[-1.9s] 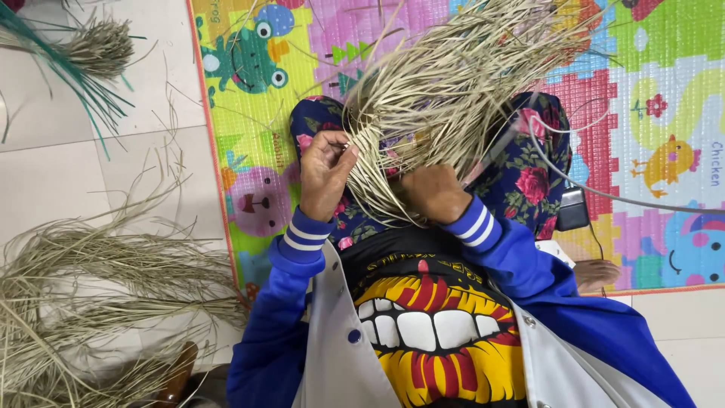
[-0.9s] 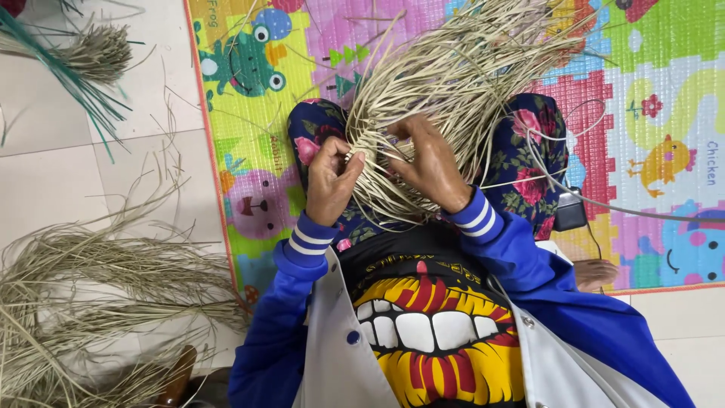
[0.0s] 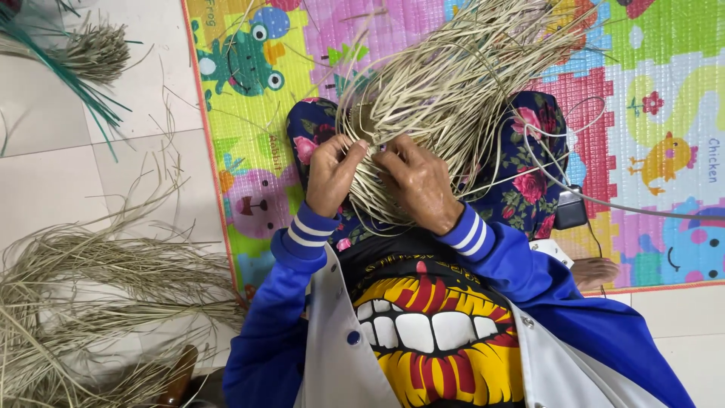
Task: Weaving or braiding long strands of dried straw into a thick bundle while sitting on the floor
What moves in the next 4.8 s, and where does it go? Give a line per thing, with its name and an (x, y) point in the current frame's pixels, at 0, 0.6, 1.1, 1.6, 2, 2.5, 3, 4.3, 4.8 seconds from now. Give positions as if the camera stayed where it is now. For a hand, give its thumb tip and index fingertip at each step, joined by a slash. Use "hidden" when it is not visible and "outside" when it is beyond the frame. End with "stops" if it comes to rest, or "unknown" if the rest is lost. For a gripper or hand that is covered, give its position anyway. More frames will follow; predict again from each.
partly woven dried straw bundle: (428, 104) (430, 102) (432, 101) (438, 100) (450, 104) (442, 98) (434, 99) (430, 101) (430, 105)
left hand: (365, 142)/(362, 160) (374, 150)/(368, 154) (379, 159)/(370, 150) (390, 161)/(371, 137) (400, 157)/(388, 132) (367, 151)/(361, 132) (361, 162)/(361, 145) (343, 163)/(341, 162) (345, 164)/(355, 170)
right hand: (383, 167)/(377, 161) (372, 189)/(379, 158) (394, 159)/(383, 145) (385, 163)/(393, 158) (314, 197)/(317, 186) (373, 149)/(369, 143) (373, 147)/(371, 143) (373, 174)/(378, 164) (388, 205)/(397, 199)

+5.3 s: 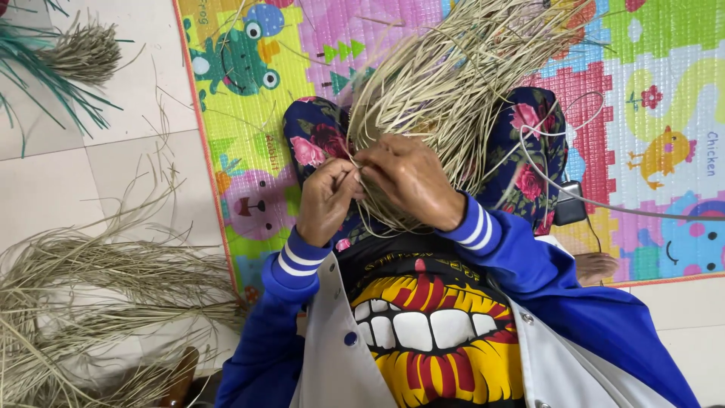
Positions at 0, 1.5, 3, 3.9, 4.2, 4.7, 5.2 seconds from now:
left hand: (356, 173)/(360, 179) (362, 167)/(367, 174) (359, 161)/(361, 172) (367, 157)/(361, 163) (357, 152)/(355, 149) (358, 155)/(358, 151) (353, 149)/(352, 156)
right hand: (364, 169)/(359, 161) (374, 173)/(381, 174) (381, 164)/(382, 164) (368, 142)/(381, 145) (365, 148)/(374, 130) (357, 151)/(361, 147) (380, 157)/(373, 155)

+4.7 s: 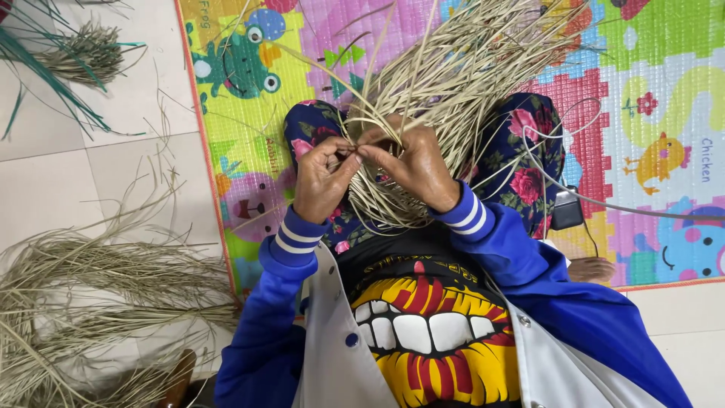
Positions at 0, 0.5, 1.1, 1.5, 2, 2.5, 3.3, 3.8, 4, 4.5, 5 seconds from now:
left hand: (359, 156)/(359, 152) (355, 150)/(353, 157) (363, 153)/(359, 162) (362, 147)/(354, 148) (350, 146)/(353, 144) (346, 147)/(346, 150) (359, 148)/(355, 155) (351, 144)/(348, 152) (346, 146)/(345, 147) (348, 138)/(349, 153) (349, 141)/(345, 154)
right hand: (359, 152)/(363, 147) (382, 158)/(375, 155) (374, 156)/(380, 157) (405, 114)/(411, 111) (360, 141)/(368, 118) (361, 182)/(355, 160) (365, 166)/(372, 169) (354, 134)/(370, 129) (351, 141)/(359, 125) (357, 157)/(362, 148) (370, 164)/(375, 160)

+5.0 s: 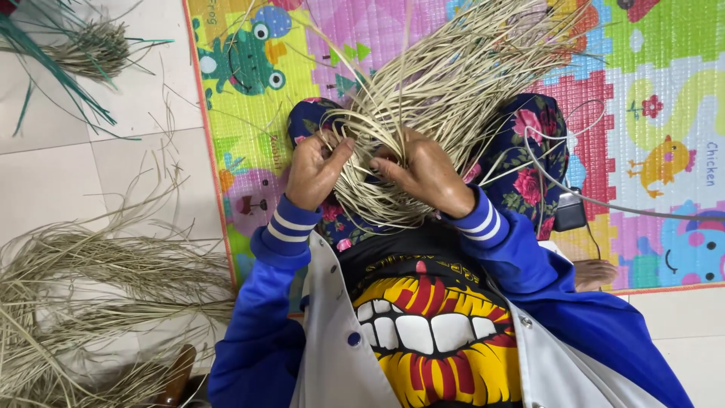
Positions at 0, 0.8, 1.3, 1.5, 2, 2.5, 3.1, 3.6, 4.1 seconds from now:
left hand: (355, 139)/(350, 152) (354, 137)/(345, 159) (354, 138)/(350, 153) (358, 144)/(359, 151) (356, 139)/(355, 140) (362, 142)/(364, 141) (359, 144)/(360, 142) (358, 137)/(358, 139) (363, 145)/(365, 145)
right hand: (375, 162)/(380, 159) (373, 144)/(385, 133) (375, 142)/(376, 132) (360, 140)/(368, 131) (367, 151)/(369, 143) (364, 153)/(364, 145) (361, 151)/(362, 141) (371, 146)/(374, 142) (370, 149)/(379, 144)

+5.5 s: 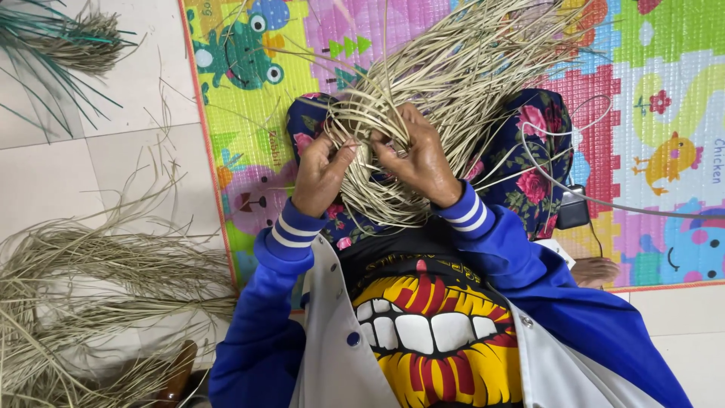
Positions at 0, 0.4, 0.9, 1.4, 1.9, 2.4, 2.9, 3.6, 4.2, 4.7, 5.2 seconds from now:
left hand: (351, 146)/(359, 138) (346, 156)/(348, 153) (353, 162)/(352, 163) (341, 157)/(349, 156) (346, 167)/(347, 163) (345, 164)/(345, 159) (343, 165)/(344, 159) (343, 167)/(343, 162) stops
right hand: (374, 143)/(373, 139) (365, 156)/(368, 137) (359, 157)/(372, 148) (374, 147)/(380, 139) (369, 143)/(378, 137) (377, 146)/(372, 141) (368, 141)/(375, 148) (374, 143)/(364, 117) (369, 149)/(365, 144) (366, 158)/(357, 140) (365, 140)/(365, 140)

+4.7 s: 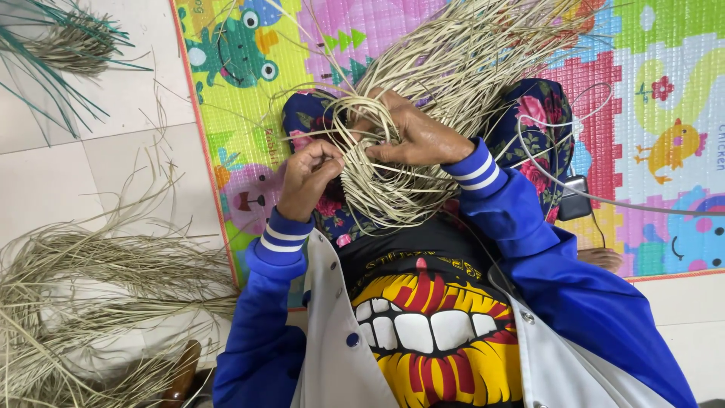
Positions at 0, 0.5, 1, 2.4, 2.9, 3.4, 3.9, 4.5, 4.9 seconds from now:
left hand: (347, 163)/(348, 159) (344, 163)/(345, 163) (346, 166)/(347, 163) (350, 144)/(355, 151) (356, 148)/(357, 149) (340, 139)/(341, 151) (346, 162)/(346, 161) (343, 154)/(338, 155) (344, 154)/(338, 147)
right hand: (362, 156)/(353, 137) (361, 137)/(361, 137) (359, 145)/(364, 139) (358, 158)/(351, 140) (357, 152)/(356, 140) (366, 136)/(363, 128) (364, 139)/(362, 131) (357, 155)/(361, 126) (356, 147)/(365, 127)

